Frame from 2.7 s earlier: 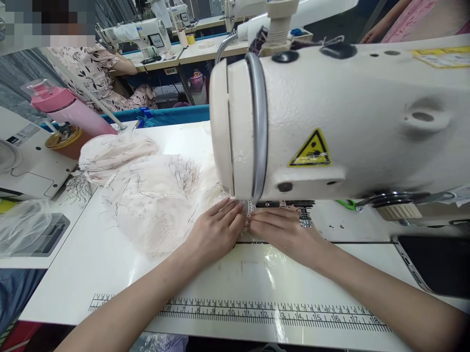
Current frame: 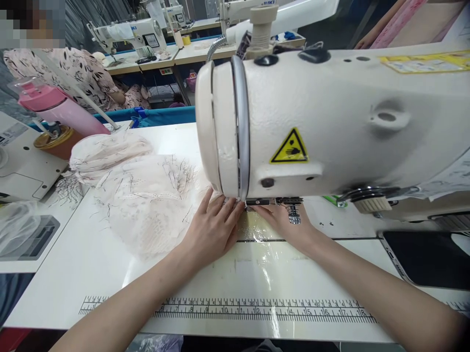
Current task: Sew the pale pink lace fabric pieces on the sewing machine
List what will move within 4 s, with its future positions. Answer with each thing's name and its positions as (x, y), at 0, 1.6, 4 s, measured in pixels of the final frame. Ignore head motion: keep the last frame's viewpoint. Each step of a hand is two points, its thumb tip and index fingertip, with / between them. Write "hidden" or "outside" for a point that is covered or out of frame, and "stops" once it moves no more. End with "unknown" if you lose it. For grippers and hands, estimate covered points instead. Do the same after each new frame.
pale pink lace fabric piece: (220, 198) (213, 197) (205, 187)
pale pink lace fabric piece: (145, 207) (145, 207) (238, 259)
left hand: (239, 224)/(244, 204) (236, 221)/(239, 205) (255, 299)/(257, 269)

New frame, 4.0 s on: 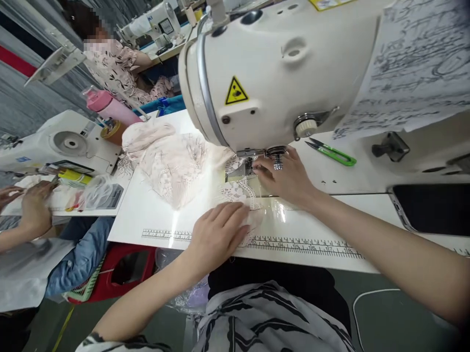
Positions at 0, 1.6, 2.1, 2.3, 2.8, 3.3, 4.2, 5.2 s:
pale pink lace fabric piece: (239, 203) (242, 196) (242, 196) (242, 195) (236, 179) (233, 179) (235, 176) (232, 174)
left hand: (249, 228)/(252, 209) (254, 191)/(251, 170) (254, 191)/(251, 170) (254, 190)/(251, 169) (252, 209)/(243, 193) (229, 196)/(230, 194) (237, 189)/(248, 188) (230, 191)/(243, 188)

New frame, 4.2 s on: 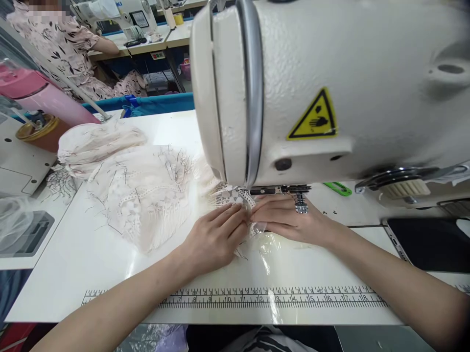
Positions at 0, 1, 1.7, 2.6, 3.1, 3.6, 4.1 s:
pale pink lace fabric piece: (231, 207) (228, 205) (226, 203) (226, 201) (223, 196) (220, 191) (219, 190)
left hand: (237, 228)/(250, 224) (226, 228)/(242, 223) (221, 221)/(235, 212) (240, 222)/(247, 200) (238, 217)/(251, 203) (231, 217)/(244, 201) (227, 217)/(242, 202)

